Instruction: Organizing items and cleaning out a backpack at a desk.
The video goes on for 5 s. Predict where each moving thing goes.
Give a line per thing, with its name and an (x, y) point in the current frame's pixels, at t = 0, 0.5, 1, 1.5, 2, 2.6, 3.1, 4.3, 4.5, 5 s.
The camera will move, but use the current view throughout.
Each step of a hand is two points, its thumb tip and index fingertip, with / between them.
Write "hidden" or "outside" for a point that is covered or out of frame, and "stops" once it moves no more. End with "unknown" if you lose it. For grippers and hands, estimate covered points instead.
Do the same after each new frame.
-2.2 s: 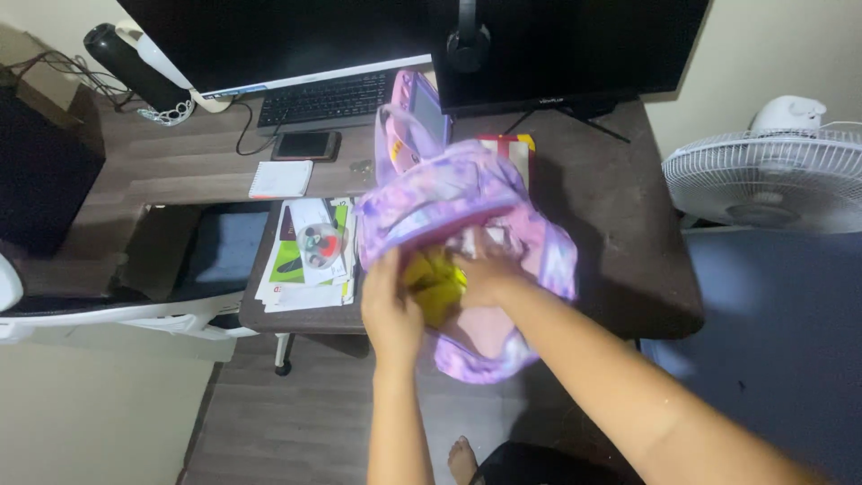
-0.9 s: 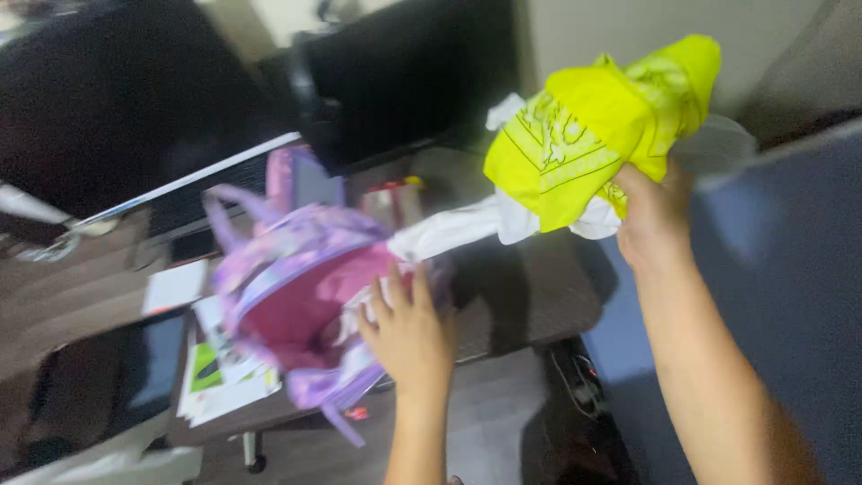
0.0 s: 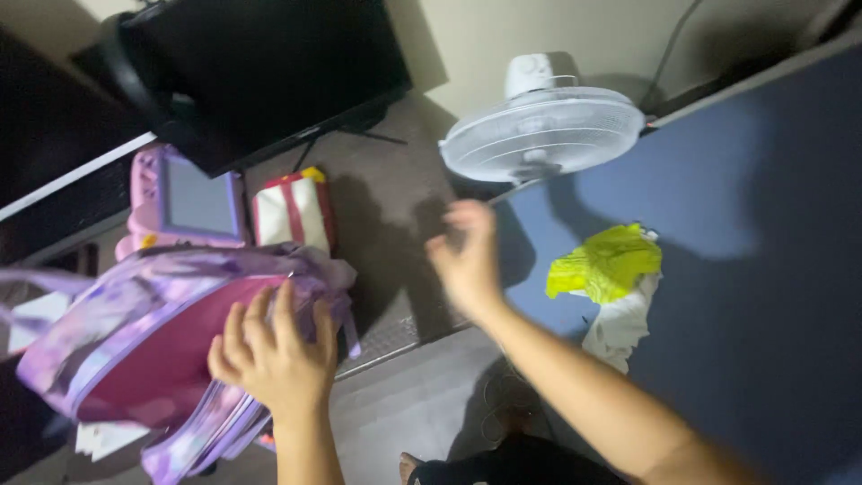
purple tie-dye backpack: (182, 348) (242, 379) (274, 393) (313, 376) (267, 386) (266, 384) (283, 405) (284, 342) (271, 338) (248, 343)
pink and white clothes bundle: hidden (299, 377) (344, 347) (340, 318) (331, 260) (629, 325) stops
red water bottle: hidden hidden hidden hidden hidden (326, 365) hidden (250, 399) (261, 324) (439, 257)
left hand: (310, 302)/(289, 286) (284, 444)/(202, 399) (299, 463)/(205, 396) (269, 416)/(230, 374) (288, 357)/(236, 324) (281, 343)/(240, 320) (202, 475)/(169, 462) (246, 371)/(194, 340) (231, 362)/(175, 354) (187, 383)/(151, 357)
right hand: (433, 241)/(456, 214) (263, 382)/(255, 382) (305, 355)/(291, 327) (329, 351)/(332, 337) (332, 233)/(311, 213) (463, 258)/(466, 222) (314, 396)/(301, 389) (294, 420)/(284, 379) (306, 364)/(309, 289) (446, 284)/(477, 237)

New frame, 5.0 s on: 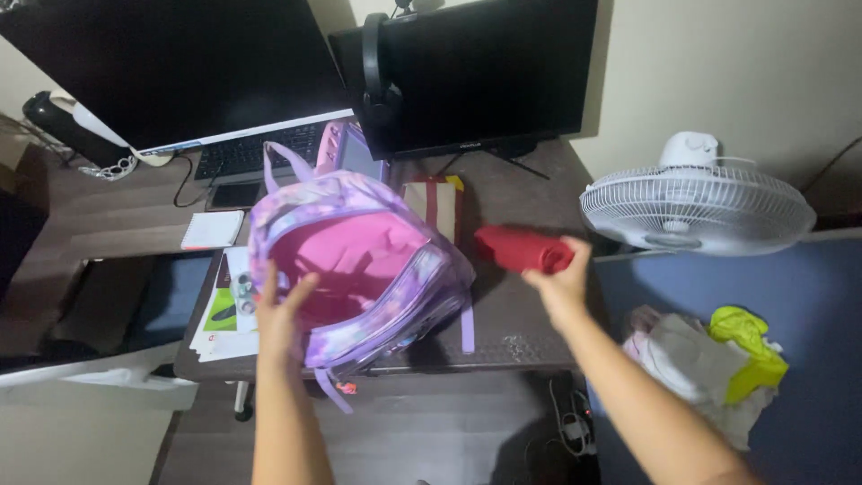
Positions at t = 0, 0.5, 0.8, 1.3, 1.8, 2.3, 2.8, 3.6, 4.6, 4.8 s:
purple tie-dye backpack: (357, 269) (364, 273) (406, 318) (424, 334) (436, 326) (414, 310) (412, 273) (390, 272) (358, 258) (368, 261)
red water bottle: (523, 251) (500, 274) (512, 284) (534, 302) stops
left hand: (313, 281)/(278, 259) (325, 331)/(281, 313) (368, 398)/(339, 361) (387, 402)/(354, 351) (365, 330)/(357, 283) (341, 297)/(340, 265) (345, 286)/(344, 251) (334, 290)/(339, 264) (305, 297)/(283, 259) (303, 309)/(281, 289)
right hand: (525, 273)/(562, 241) (507, 310)/(537, 278) (439, 286)/(427, 277) (413, 316)/(393, 313) (365, 311)/(359, 309) (376, 333)/(381, 328) (292, 241)/(291, 238) (333, 212)/(322, 208) (396, 344)/(366, 319) (394, 346)/(368, 332)

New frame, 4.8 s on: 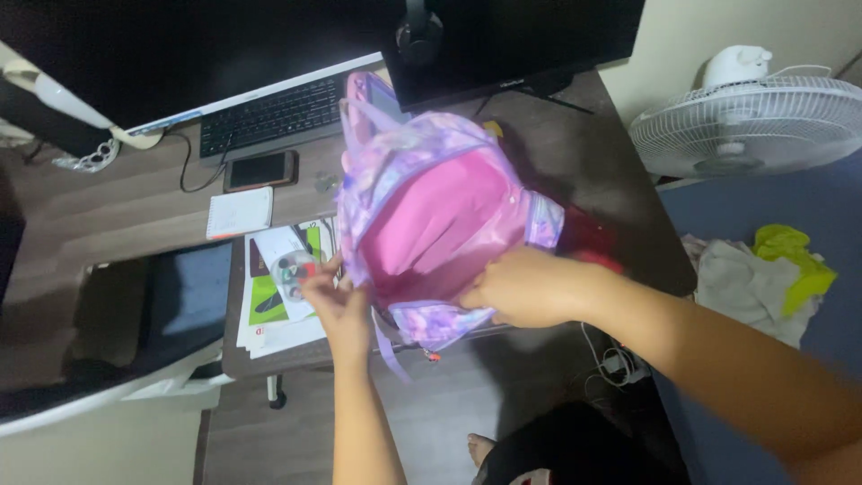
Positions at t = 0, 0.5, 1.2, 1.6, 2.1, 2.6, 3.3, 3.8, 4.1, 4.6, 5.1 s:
purple tie-dye backpack: (442, 226) (464, 219) (480, 228) (480, 229) (481, 225) (474, 233) (472, 236) (470, 225) (472, 222) (485, 217) (487, 230)
small clear plastic cup: hidden hidden hidden hidden hidden (379, 349) (355, 322) (363, 322) (363, 321) (367, 313) (367, 313)
left hand: (364, 287)/(335, 267) (426, 351)/(419, 329) (412, 392)/(409, 355) (414, 389)/(413, 354) (414, 393)/(414, 356) (428, 386)/(416, 351) (377, 330)/(341, 318) (379, 330)/(352, 320) (387, 337)/(344, 321) (407, 339)/(404, 347) (402, 359)/(401, 369)
right hand: (501, 321)/(466, 308) (444, 368)/(379, 357) (424, 327)/(417, 315) (413, 339)/(406, 325) (410, 330)/(409, 325) (410, 357)/(402, 352) (381, 331)/(353, 317) (392, 310)/(384, 301) (397, 314)/(395, 305) (406, 322)/(402, 306) (409, 340)/(409, 334)

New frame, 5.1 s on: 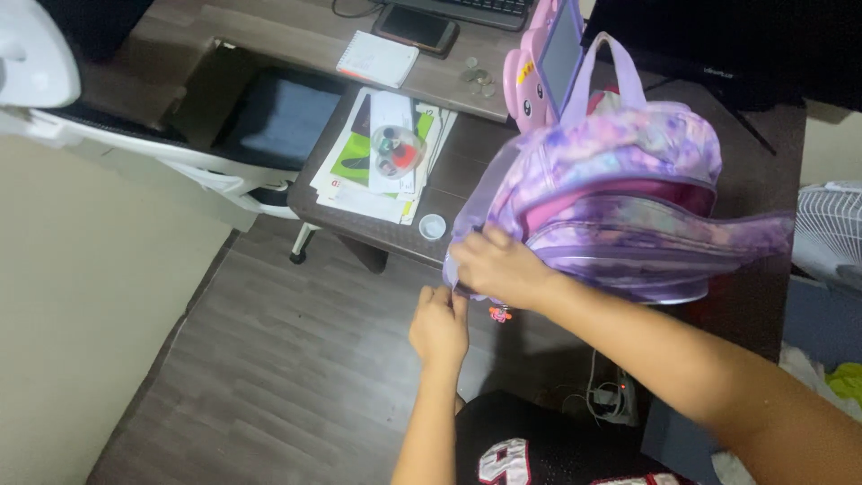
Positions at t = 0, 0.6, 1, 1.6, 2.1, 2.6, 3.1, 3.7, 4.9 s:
purple tie-dye backpack: (613, 205) (613, 201) (632, 196) (654, 204) (622, 166) (593, 159) (688, 141) (611, 215) (583, 260)
red and white toothbrush: hidden hidden (498, 262) (544, 240) (667, 175) (763, 226) (705, 242) (814, 265) (814, 265)
left hand: (458, 293)/(451, 302) (467, 303)/(460, 304) (486, 281)/(489, 288) (520, 259)/(496, 254) (605, 231)/(562, 182) (569, 213)/(519, 159) (723, 179)/(756, 94) (759, 279)/(787, 221) (719, 254)/(711, 242)
right hand: (476, 278)/(477, 273) (484, 288)/(478, 282) (504, 254)/(494, 242) (554, 194)/(533, 178) (672, 133)/(654, 108) (814, 238)/(822, 228) (710, 275)/(719, 268) (667, 237)/(662, 226) (644, 192)/(619, 204)

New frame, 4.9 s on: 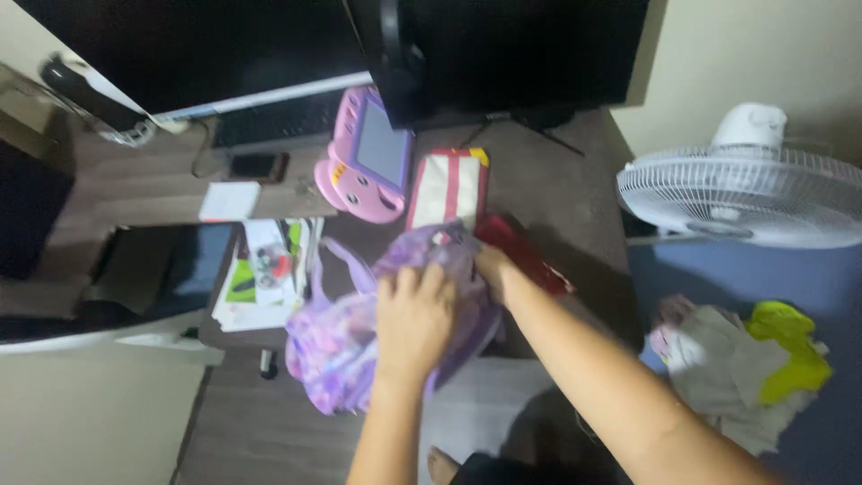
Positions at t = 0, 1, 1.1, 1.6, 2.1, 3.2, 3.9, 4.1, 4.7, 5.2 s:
purple tie-dye backpack: (391, 321) (409, 313) (407, 312) (371, 302) (359, 281) (399, 233) (419, 234) (413, 236) (431, 242) (432, 234)
crumpled clear wrapper: hidden hidden hidden (491, 237) (505, 254) hidden hidden hidden hidden hidden
left hand: (452, 297)/(445, 289) (469, 300)/(466, 298) (474, 288)/(470, 284) (422, 242)/(421, 233) (417, 216)/(407, 205) (363, 340)/(344, 325) (339, 360)/(334, 340) (336, 342)/(333, 340) (339, 349)/(341, 343) (334, 351)/(336, 342)
right hand: (458, 239)/(447, 253) (465, 249)/(453, 250) (464, 248)/(453, 250) (498, 249)/(480, 229) (513, 259)/(496, 232) (297, 371)/(283, 360) (355, 311)/(360, 309) (353, 330)/(355, 325) (371, 330)/(377, 324) (378, 323)/(381, 320)

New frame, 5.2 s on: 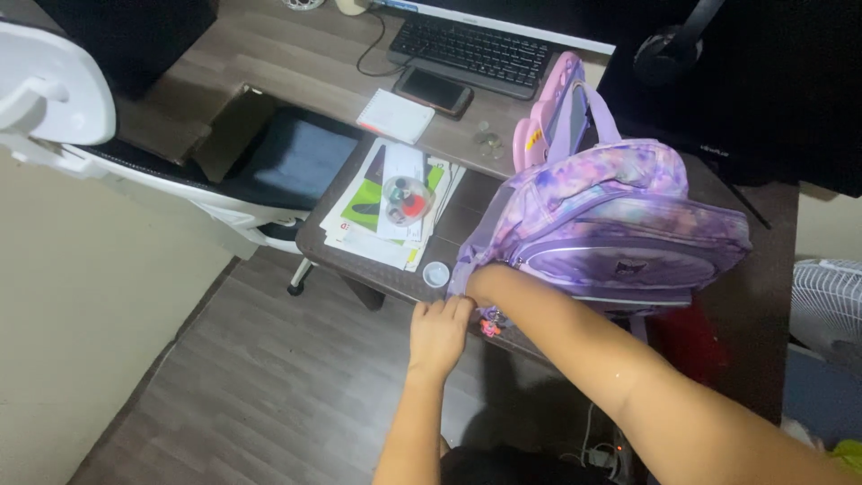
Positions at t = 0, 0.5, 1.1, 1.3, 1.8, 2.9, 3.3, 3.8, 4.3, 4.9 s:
purple tie-dye backpack: (599, 232) (600, 231) (596, 223) (600, 225) (598, 256) (590, 231) (572, 232) (586, 235) stops
left hand: (461, 316)/(467, 307) (462, 313)/(468, 307) (467, 302)/(456, 303) (468, 306)/(459, 307) (451, 351)/(464, 333) (459, 303)/(455, 300) (466, 307)/(463, 306) (477, 332)/(466, 322) (449, 308)/(458, 305) (441, 294)/(449, 283)
right hand: (476, 300)/(475, 297) (476, 301)/(475, 299) (486, 271)/(462, 273) (472, 252)/(449, 249) (490, 280)/(480, 272) (459, 299)/(451, 294) (476, 304)/(473, 301) (474, 300)/(470, 298) (545, 337)/(536, 333) (497, 296)/(487, 294)

